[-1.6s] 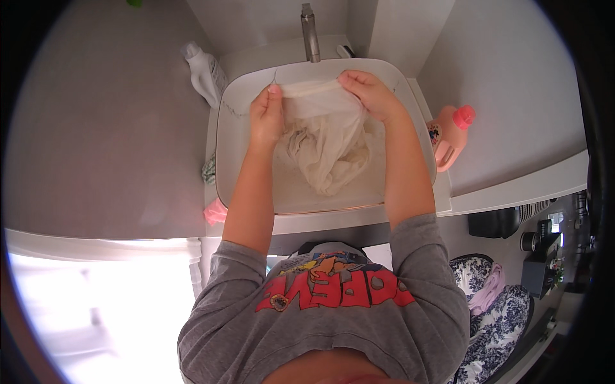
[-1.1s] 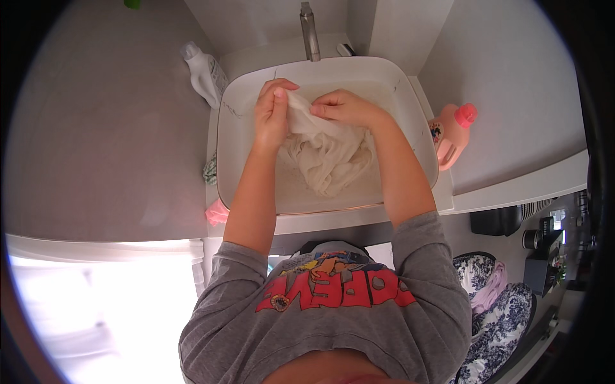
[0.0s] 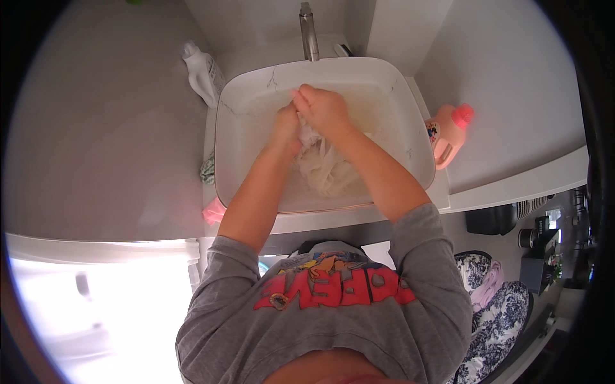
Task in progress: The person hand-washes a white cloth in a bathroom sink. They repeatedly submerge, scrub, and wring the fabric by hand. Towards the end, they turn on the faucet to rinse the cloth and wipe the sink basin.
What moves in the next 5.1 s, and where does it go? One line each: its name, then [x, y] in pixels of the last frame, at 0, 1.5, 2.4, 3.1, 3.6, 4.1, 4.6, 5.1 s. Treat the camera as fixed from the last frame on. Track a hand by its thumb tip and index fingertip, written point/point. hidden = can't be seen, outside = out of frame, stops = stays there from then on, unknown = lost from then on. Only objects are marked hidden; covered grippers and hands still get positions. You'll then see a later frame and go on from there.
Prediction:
white cloth: [326, 158] [325, 141] [324, 144] [323, 124] [329, 142] [323, 142] [326, 133] [326, 139]
left hand: [297, 97]/[307, 103] [292, 91]/[303, 89] [279, 89]/[299, 100] [259, 89]/[271, 89] [322, 113]/[312, 97] [302, 102]/[306, 99] [298, 108]/[304, 98] [299, 96]/[309, 95]
right hand: [293, 97]/[303, 100] [316, 83]/[321, 94] [315, 95]/[311, 98] [346, 68]/[332, 78] [328, 82]/[320, 93] [319, 94]/[314, 99] [336, 90]/[330, 87] [324, 90]/[319, 92]

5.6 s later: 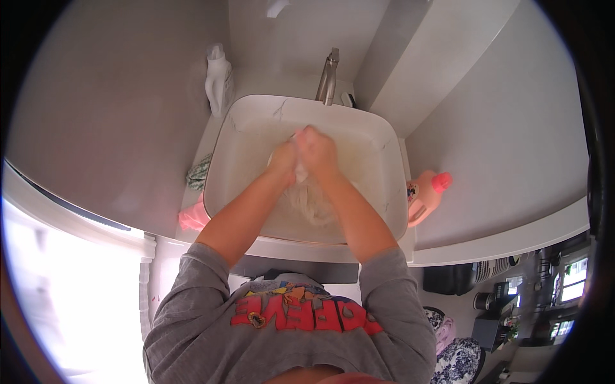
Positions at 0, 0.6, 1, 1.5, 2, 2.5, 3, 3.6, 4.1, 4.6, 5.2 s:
white cloth: [308, 190] [308, 176] [294, 167] [297, 157] [305, 163] [311, 158] [312, 165] [315, 167] [307, 177] [312, 174] [317, 168]
left hand: [298, 135]/[308, 139] [289, 126]/[302, 127] [254, 117]/[264, 111] [236, 118]/[239, 115] [245, 118]/[248, 117] [248, 112]/[249, 116] [263, 119]/[264, 118] [308, 136]/[305, 130] [296, 129]/[309, 139] [301, 131]/[313, 140] [295, 131]/[286, 130]
right hand: [295, 133]/[303, 140] [326, 124]/[322, 133] [299, 155]/[302, 158] [321, 143]/[317, 143] [330, 147]/[330, 142] [341, 130]/[339, 134] [343, 134]/[342, 135] [333, 130]/[326, 134] [296, 137]/[301, 136] [319, 133]/[323, 129] [321, 138]/[319, 139]

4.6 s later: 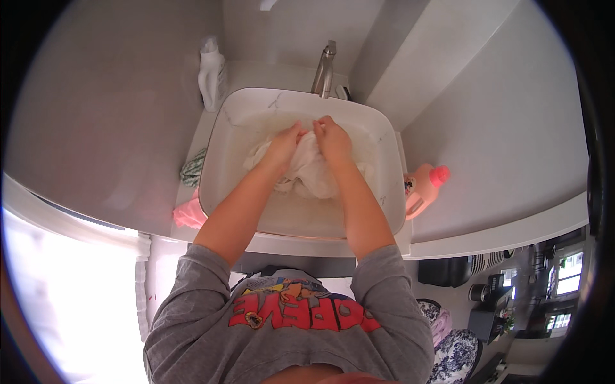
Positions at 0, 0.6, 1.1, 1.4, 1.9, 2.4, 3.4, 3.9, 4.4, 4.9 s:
white cloth: [309, 167] [314, 161] [313, 153] [310, 148] [319, 158] [313, 170] [315, 167] [323, 155] [313, 160] [319, 156]
left hand: [298, 123]/[310, 133] [292, 123]/[282, 122] [290, 119]/[296, 123] [273, 109]/[280, 106] [300, 123]/[309, 126] [296, 123]/[307, 129] [295, 114]/[311, 123] [305, 131]/[292, 136] [286, 109]/[294, 113] [294, 116]/[300, 118]
right hand: [316, 125]/[320, 121] [319, 131]/[316, 131] [343, 116]/[333, 113] [339, 117]/[334, 113] [332, 115]/[332, 120] [306, 122]/[312, 128] [308, 136]/[310, 120] [373, 109]/[367, 109] [316, 139]/[317, 142] [344, 112]/[336, 118]

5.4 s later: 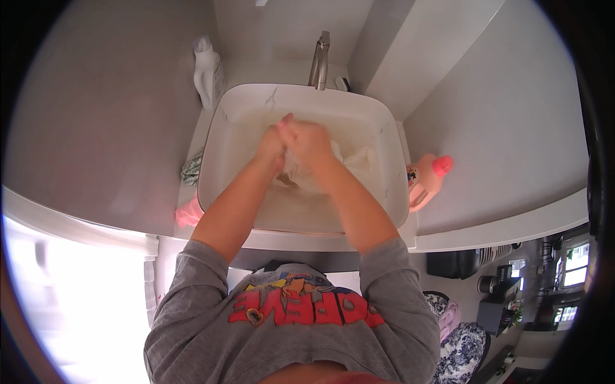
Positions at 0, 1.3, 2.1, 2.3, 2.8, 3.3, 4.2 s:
white cloth: [306, 171] [318, 147] [291, 148] [296, 151] [306, 142] [317, 155] [300, 144]
left hand: [289, 119]/[300, 125] [304, 125]/[302, 125] [244, 107]/[263, 100] [243, 105]/[262, 98] [255, 108]/[259, 114] [292, 117]/[282, 102] [282, 109]/[273, 100]
right hand: [281, 127]/[291, 135] [347, 97]/[337, 100] [316, 156]/[325, 153] [319, 142]/[321, 143] [332, 110]/[320, 106] [328, 114]/[316, 115] [344, 100]/[334, 102]

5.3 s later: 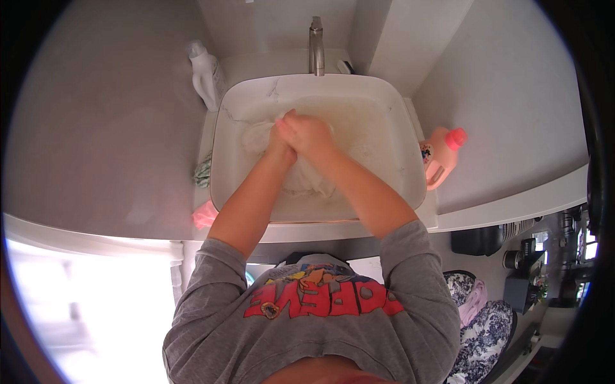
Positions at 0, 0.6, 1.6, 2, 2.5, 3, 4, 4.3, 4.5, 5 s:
white cloth: [304, 165] [301, 139] [306, 152] [305, 148] [291, 132] [322, 128] [308, 156] [306, 158] [312, 148] [313, 142]
left hand: [290, 112]/[297, 115] [265, 92]/[285, 95] [294, 108]/[303, 113] [275, 98]/[300, 105] [240, 99]/[255, 89] [289, 98]/[303, 100] [291, 108]/[306, 109] [285, 108]/[303, 112] [297, 101]/[318, 110] [294, 102]/[300, 102]
right hand: [286, 116]/[295, 123] [324, 100]/[316, 104] [298, 103]/[308, 111] [302, 104]/[309, 109] [315, 119]/[314, 122] [356, 78]/[344, 83] [284, 121]/[296, 124] [281, 126]/[290, 129] [303, 103]/[311, 114] [322, 124]/[326, 128]

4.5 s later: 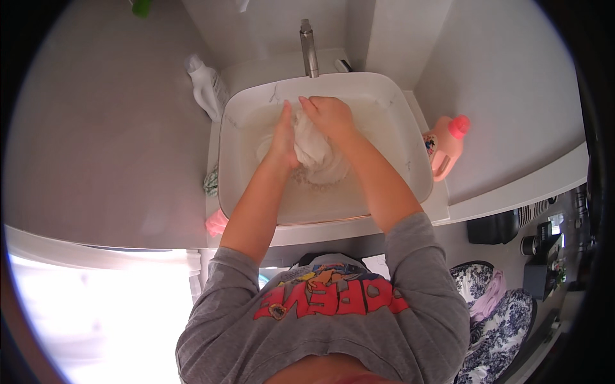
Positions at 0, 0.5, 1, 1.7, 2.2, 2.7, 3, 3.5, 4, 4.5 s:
white cloth: [314, 149] [315, 143] [317, 134] [308, 158] [306, 149] [310, 134] [321, 138] [319, 139] [314, 154] [314, 157]
left hand: [294, 104]/[317, 111] [291, 106]/[297, 105] [282, 106]/[288, 102] [286, 111]/[303, 113] [274, 107]/[295, 110] [257, 105]/[272, 103] [284, 105]/[269, 95] [297, 109]/[300, 111] [293, 111]/[303, 115] [291, 116]/[299, 116]
right hand: [300, 106]/[310, 116] [322, 125]/[327, 128] [320, 98]/[320, 106] [286, 119]/[298, 125] [288, 118]/[298, 122] [328, 99]/[327, 107] [329, 99]/[321, 103] [318, 101]/[318, 107] [288, 115]/[296, 117] [287, 121]/[296, 124]

